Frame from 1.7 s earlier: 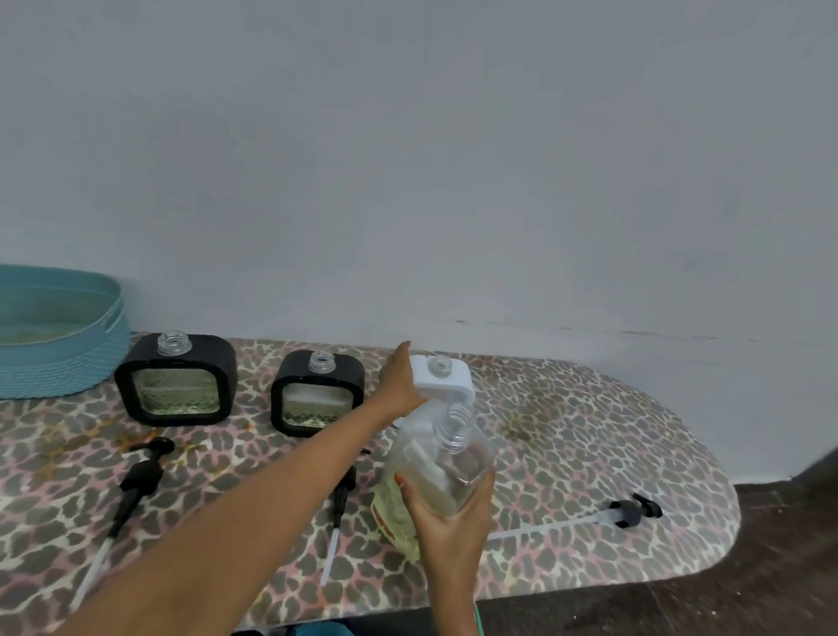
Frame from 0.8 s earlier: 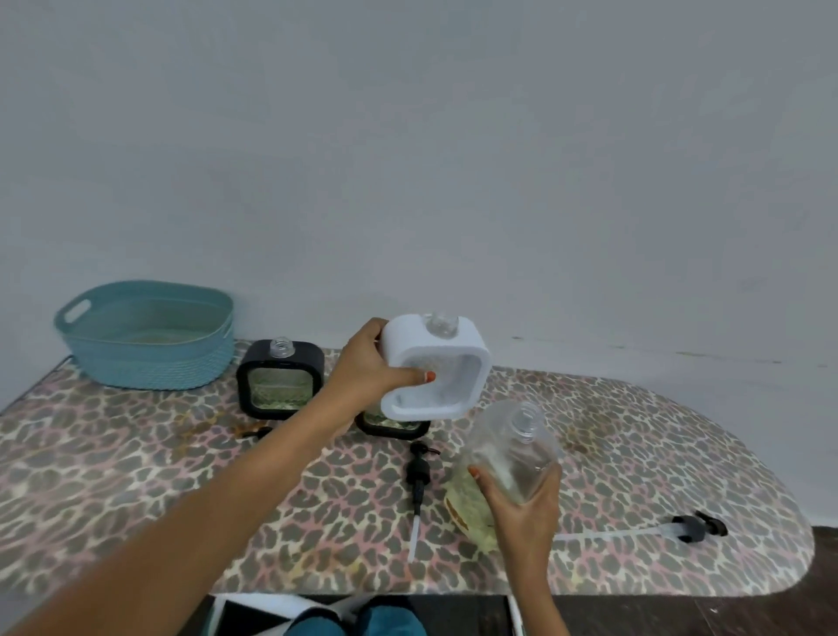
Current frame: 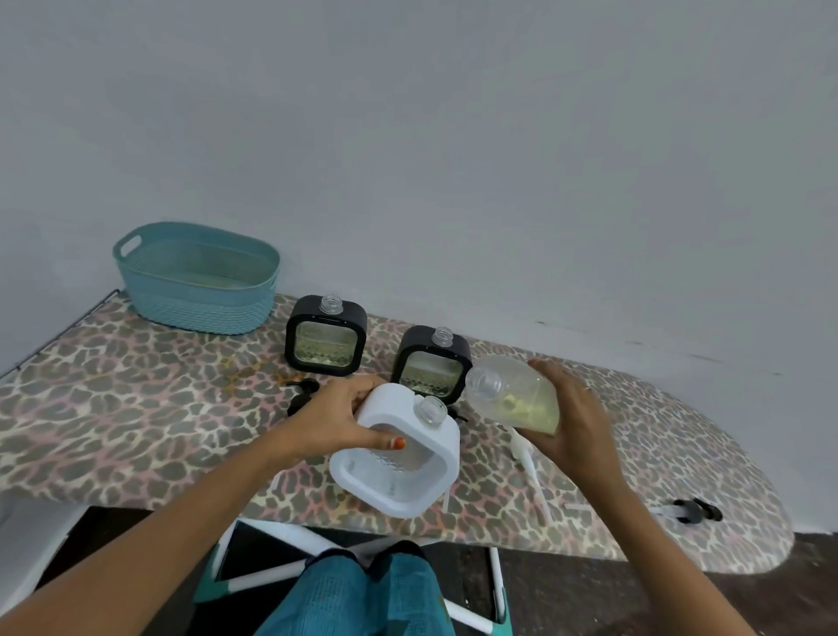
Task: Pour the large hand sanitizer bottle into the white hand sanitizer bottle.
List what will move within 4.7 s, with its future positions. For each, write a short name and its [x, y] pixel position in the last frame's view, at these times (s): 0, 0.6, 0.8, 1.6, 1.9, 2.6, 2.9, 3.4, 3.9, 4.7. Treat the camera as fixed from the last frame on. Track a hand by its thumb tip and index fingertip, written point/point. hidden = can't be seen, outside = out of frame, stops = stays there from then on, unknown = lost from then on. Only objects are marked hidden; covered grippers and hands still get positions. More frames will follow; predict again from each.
large clear plastic bottle: [521, 396] [526, 399] [532, 397] [547, 392] [552, 388] [560, 380] [563, 378] [563, 376] [562, 375] [567, 370]
white square dispenser bottle: [397, 451] [403, 453] [405, 454] stops
left hand: [407, 447]/[404, 402] [416, 453]/[416, 404] [419, 453]/[420, 404] [427, 457]/[421, 407] [426, 458]/[420, 406] [425, 454]/[417, 407] stops
right hand: [506, 414]/[533, 359] [503, 412]/[515, 361] [511, 411]/[517, 359] [542, 413]/[522, 359] [548, 412]/[525, 356] [553, 398]/[534, 347] [553, 400]/[535, 344] [550, 401]/[534, 343] [546, 401]/[532, 341] [558, 386]/[538, 337]

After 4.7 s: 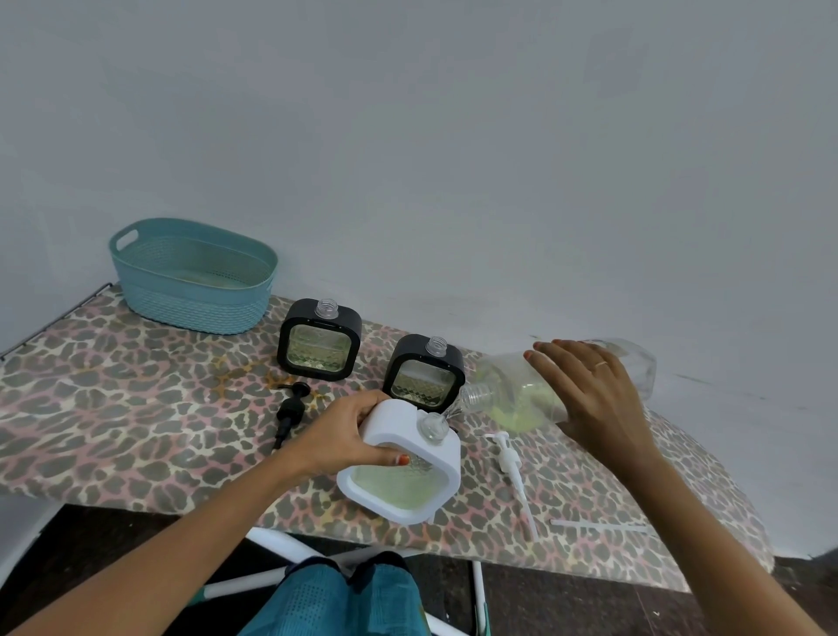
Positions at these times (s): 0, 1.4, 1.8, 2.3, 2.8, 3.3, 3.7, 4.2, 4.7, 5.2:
large clear plastic bottle: [559, 386] [567, 378] [568, 375] [569, 373] [568, 372] [567, 371] [565, 369] [566, 365] stops
white square dispenser bottle: [399, 463] [402, 463] [402, 463] [403, 462] [404, 463] [407, 466] [407, 468] [410, 468] [413, 469] [417, 471]
left hand: [409, 464]/[407, 415] [409, 464]/[408, 414] [411, 462]/[407, 414] [413, 463]/[407, 413] [410, 463]/[407, 414] [414, 466]/[410, 416] [414, 468]/[412, 417] [419, 469]/[415, 417] [424, 470]/[419, 420] [428, 472]/[424, 420]
right hand: [549, 401]/[532, 351] [550, 392]/[537, 345] [553, 387]/[536, 344] [551, 381]/[536, 341] [550, 376]/[533, 341] [551, 373]/[528, 344] [556, 371]/[524, 346] [557, 364]/[520, 345] [562, 351]/[516, 343] [564, 344]/[515, 344]

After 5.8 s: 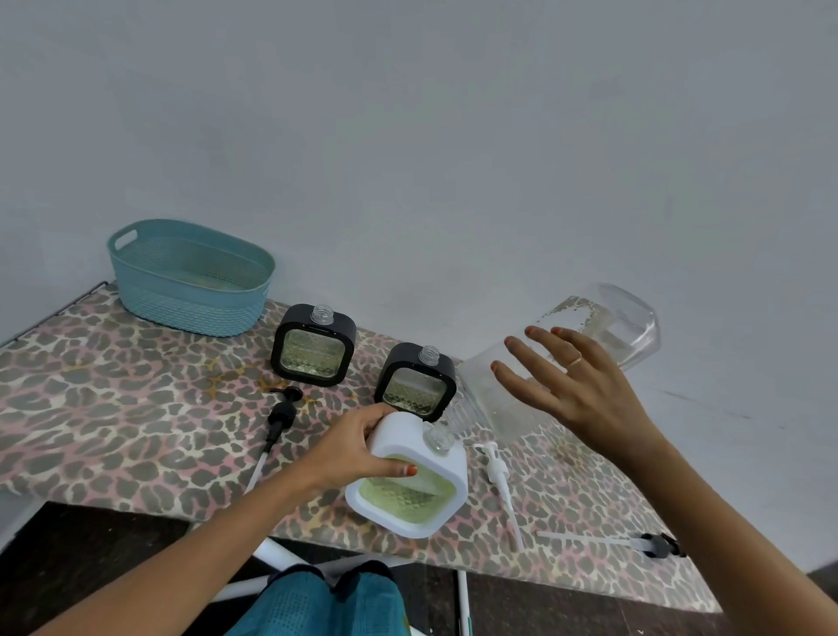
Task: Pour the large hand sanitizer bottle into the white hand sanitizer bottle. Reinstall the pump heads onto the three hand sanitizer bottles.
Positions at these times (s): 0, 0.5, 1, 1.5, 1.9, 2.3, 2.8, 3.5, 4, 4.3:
large clear plastic bottle: [555, 365] [561, 415] [637, 435] [619, 435] [611, 441] [611, 440] [588, 448] stops
white square dispenser bottle: [407, 476] [434, 471] [523, 425] [517, 402] stops
left hand: [418, 476]/[415, 425] [444, 470]/[435, 421] [522, 418]/[514, 383] [519, 396]/[506, 370] [514, 409]/[503, 378] [516, 411]/[498, 365] [497, 383]/[496, 356] [291, 333]/[285, 301] [310, 328]/[297, 291] [308, 333]/[301, 301]
right hand: [537, 357]/[501, 350] [542, 413]/[541, 379] [616, 441]/[660, 410] [613, 432]/[643, 415] [601, 441]/[632, 418] [602, 444]/[634, 422] [606, 432]/[630, 420] [342, 371]/[366, 348] [262, 400]/[285, 417] [264, 402]/[281, 416]

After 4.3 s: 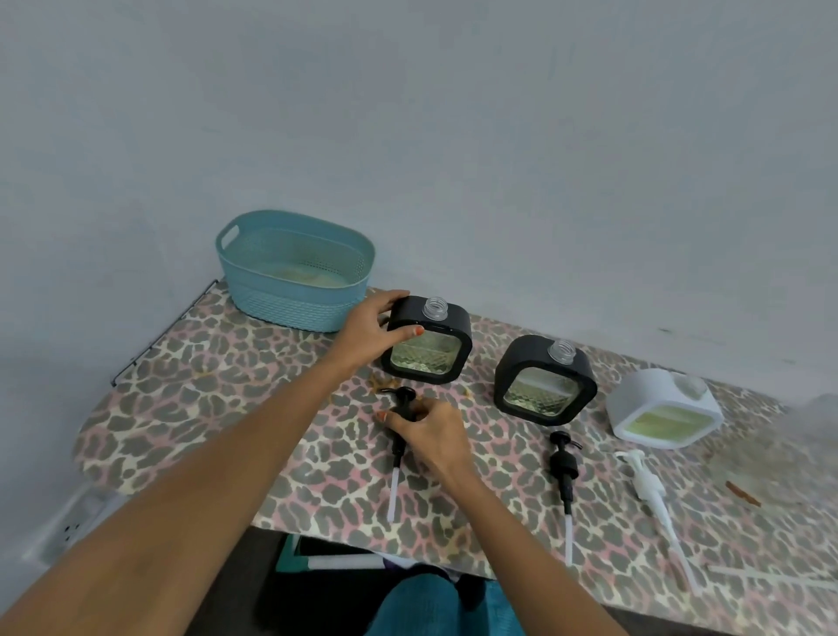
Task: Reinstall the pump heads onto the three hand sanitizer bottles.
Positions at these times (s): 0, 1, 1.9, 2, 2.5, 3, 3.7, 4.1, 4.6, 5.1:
black pump head: [402, 420] [457, 241] [439, 293] stops
right hand: [382, 408]/[399, 421] [445, 242]/[462, 225] [415, 304]/[440, 284] [425, 304]/[438, 276] [414, 306]/[442, 290] [415, 304]/[438, 287] [421, 304]/[434, 277] [418, 305]/[439, 288] [418, 305]/[437, 289] [421, 310]/[436, 296]

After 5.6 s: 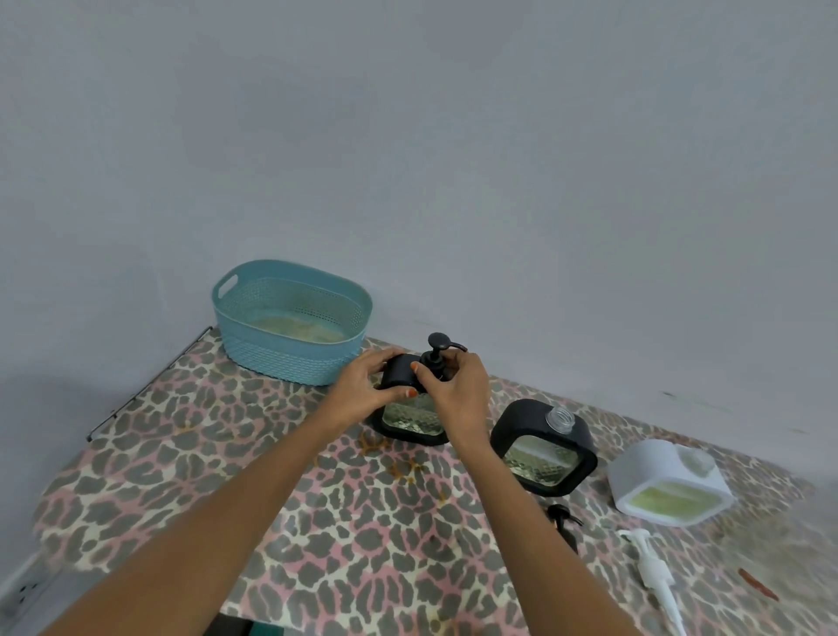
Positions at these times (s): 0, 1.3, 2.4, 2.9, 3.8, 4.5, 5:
black pump head: [563, 527] [570, 559] [679, 354] [589, 392] [572, 410] stops
left hand: [414, 389]/[404, 346] [559, 451]/[534, 392] [547, 438]/[532, 395] stops
right hand: [414, 359]/[436, 354] [556, 519]/[572, 532] [650, 338]/[662, 332] [573, 393]/[577, 379] [559, 422]/[560, 391] [555, 419]/[557, 399] [557, 423]/[554, 396]

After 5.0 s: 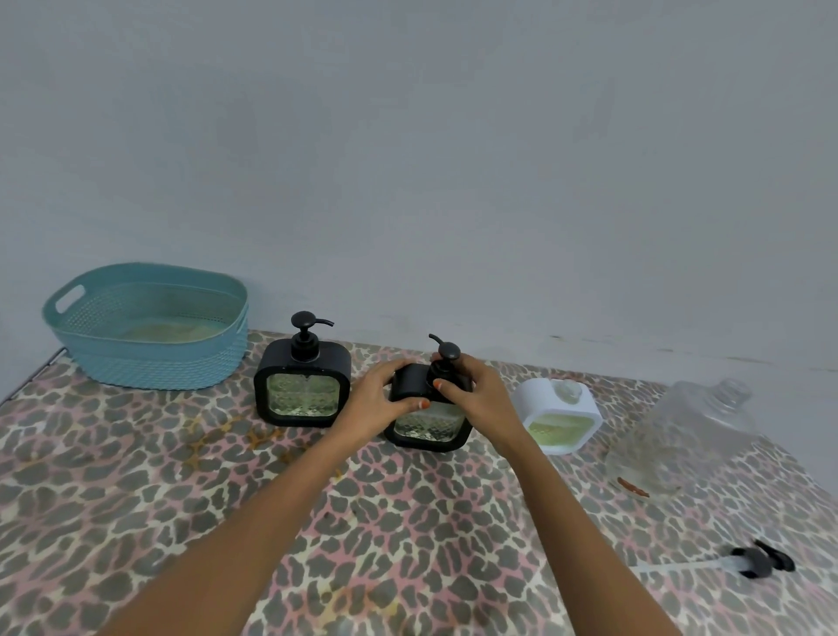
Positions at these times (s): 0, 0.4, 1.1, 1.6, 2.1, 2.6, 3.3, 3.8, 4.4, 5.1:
white pump head: [541, 496] [541, 496] [541, 496] [541, 496] [541, 496] [541, 496] [542, 494] [636, 351] [597, 358] [573, 380]
left hand: [429, 396]/[418, 356] [429, 398]/[413, 356] [429, 398]/[413, 357] [430, 397]/[413, 357] [434, 402]/[422, 366] [524, 429]/[513, 386] [550, 412]/[536, 372] stops
right hand: [436, 380]/[434, 355] [423, 371]/[441, 353] [424, 376]/[439, 356] [423, 370]/[438, 361] [488, 392]/[488, 382] [572, 450]/[569, 443] [531, 491]/[538, 487] [631, 346]/[651, 332] [585, 364]/[606, 348] [549, 386]/[576, 376]

